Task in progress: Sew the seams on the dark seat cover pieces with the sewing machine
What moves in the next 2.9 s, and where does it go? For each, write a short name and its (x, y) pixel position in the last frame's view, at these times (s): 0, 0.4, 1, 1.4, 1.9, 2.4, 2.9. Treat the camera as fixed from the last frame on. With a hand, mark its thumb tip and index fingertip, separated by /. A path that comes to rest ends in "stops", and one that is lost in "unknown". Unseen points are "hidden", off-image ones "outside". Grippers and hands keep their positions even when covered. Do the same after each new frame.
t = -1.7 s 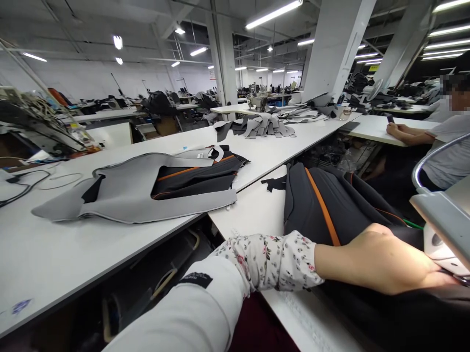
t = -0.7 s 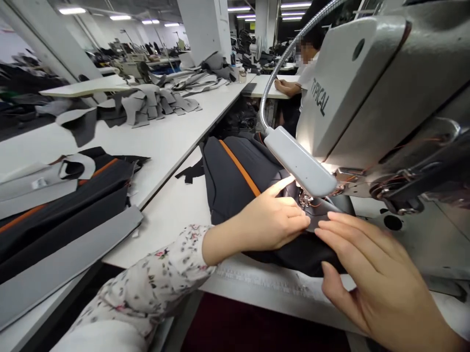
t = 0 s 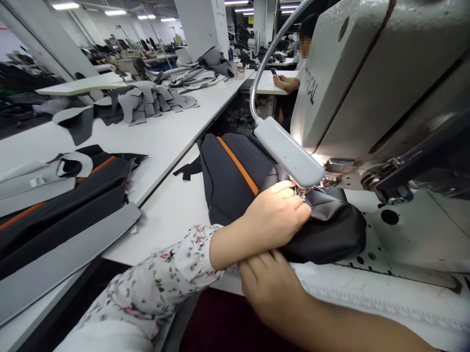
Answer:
dark seat cover with orange stripe: (268, 196) (272, 207) (250, 251) (245, 244) (245, 248) (245, 254) (231, 256)
left hand: (305, 211)/(295, 217) (320, 217)/(297, 211) (288, 210)/(298, 216) (298, 219)/(297, 217) (293, 215)/(298, 214) (294, 217)/(298, 214) (302, 220)/(302, 214)
right hand: (242, 273)/(234, 264) (251, 282)/(245, 269) (317, 245)/(300, 218) (325, 226)/(305, 210) (325, 222)/(305, 206) (323, 215)/(305, 201) (323, 210)/(305, 200)

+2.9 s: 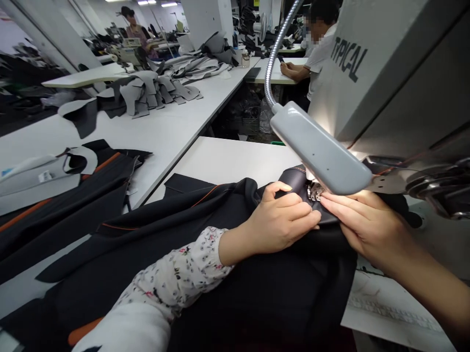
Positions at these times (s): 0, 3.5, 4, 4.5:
dark seat cover with orange stripe: (239, 259) (263, 246) (258, 248) (247, 244)
left hand: (318, 224)/(317, 217) (340, 242)/(330, 222) (336, 243)/(328, 220) (330, 246)/(324, 220)

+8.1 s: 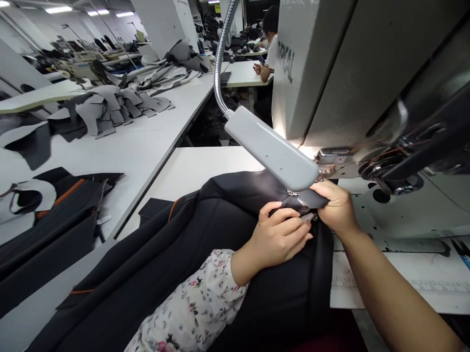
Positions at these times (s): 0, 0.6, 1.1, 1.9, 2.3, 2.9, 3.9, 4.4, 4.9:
dark seat cover with orange stripe: (220, 244) (215, 256) (209, 270) (282, 230) (291, 234) (290, 230) (289, 230) (294, 231) (297, 225)
left hand: (311, 233)/(312, 227) (309, 307)/(313, 269) (207, 338)/(235, 304) (256, 208)/(266, 204) (261, 218)/(267, 223) (266, 167)/(268, 173) (278, 228)/(291, 214) (290, 229)/(295, 227) (288, 225)/(296, 226)
right hand: (317, 192)/(299, 183) (316, 193)/(299, 185) (329, 201)/(302, 182) (295, 233)/(285, 231) (275, 237)/(264, 232) (312, 203)/(312, 192) (305, 215)/(290, 204) (309, 205)/(301, 197) (313, 192)/(308, 190)

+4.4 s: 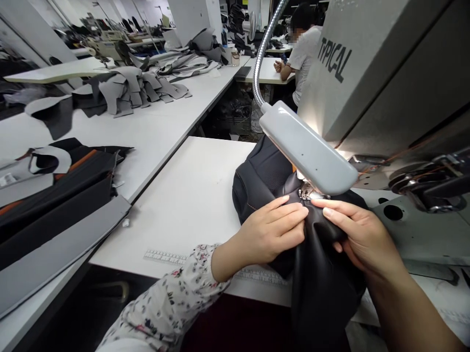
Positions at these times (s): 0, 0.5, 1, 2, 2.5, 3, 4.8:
dark seat cover with orange stripe: (301, 235) (306, 229) (307, 228) (309, 229) (300, 228) (300, 230) (331, 239)
blue thread snips: outside outside outside outside outside (462, 273) (370, 233)
left hand: (298, 231)/(304, 231) (298, 227)/(304, 230) (298, 228)/(304, 229) (300, 222)/(319, 221) (358, 241)/(338, 217) (350, 235)/(341, 207) (343, 250)/(361, 224)
right hand: (321, 211)/(312, 202) (326, 199)/(320, 196) (327, 196)/(320, 190) (327, 201)/(318, 196) outside/(461, 282) (435, 278)/(418, 247) (351, 223)/(346, 220)

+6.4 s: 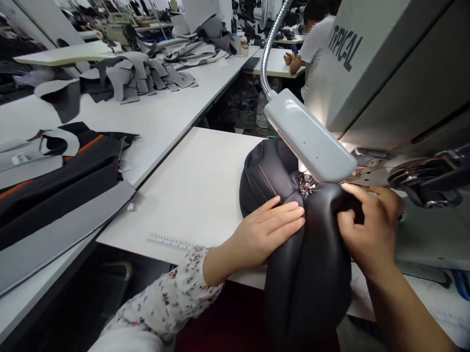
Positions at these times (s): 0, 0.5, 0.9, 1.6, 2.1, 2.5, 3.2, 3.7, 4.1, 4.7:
dark seat cover with orange stripe: (301, 230) (307, 229) (310, 227) (320, 221) (304, 216) (299, 206) (305, 215) (308, 214) (303, 212) (311, 211)
left hand: (283, 234)/(303, 225) (289, 232)/(290, 233) (286, 223)/(289, 232) (288, 198)/(305, 208) (275, 224)/(287, 237) (260, 160)/(267, 180) (287, 243)/(303, 233) (285, 224)/(299, 222) (284, 208)/(303, 210) (293, 204)/(307, 199)
right hand: (349, 204)/(341, 184) (336, 228)/(324, 231) (337, 219)/(326, 222) (346, 202)/(330, 198) (336, 273)/(312, 246) (324, 261)/(296, 247) (346, 246)/(313, 231) (348, 232)/(315, 219) (333, 205)/(318, 199) (338, 240)/(319, 238)

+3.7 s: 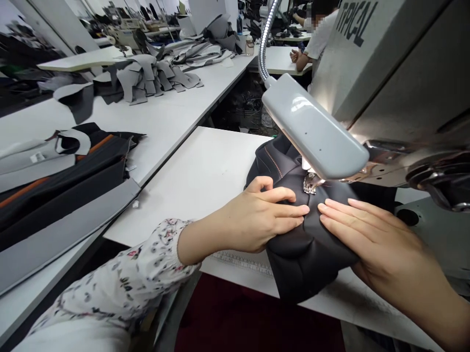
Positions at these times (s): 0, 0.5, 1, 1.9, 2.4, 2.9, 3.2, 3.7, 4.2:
left hand: (287, 225)/(303, 224) (287, 209)/(307, 212) (296, 204)/(312, 200) (284, 242)/(302, 244) (298, 264)/(303, 236) (289, 244)/(300, 235) (290, 229)/(297, 234) (292, 213)/(296, 223) (303, 214)/(302, 223)
right hand: (357, 236)/(321, 222) (340, 206)/(323, 200) (346, 245)/(325, 241) (336, 274)/(320, 269) (341, 274)/(315, 269) (332, 251)/(310, 252) (333, 238)/(310, 234) (331, 220)/(311, 215) (341, 207)/(316, 203)

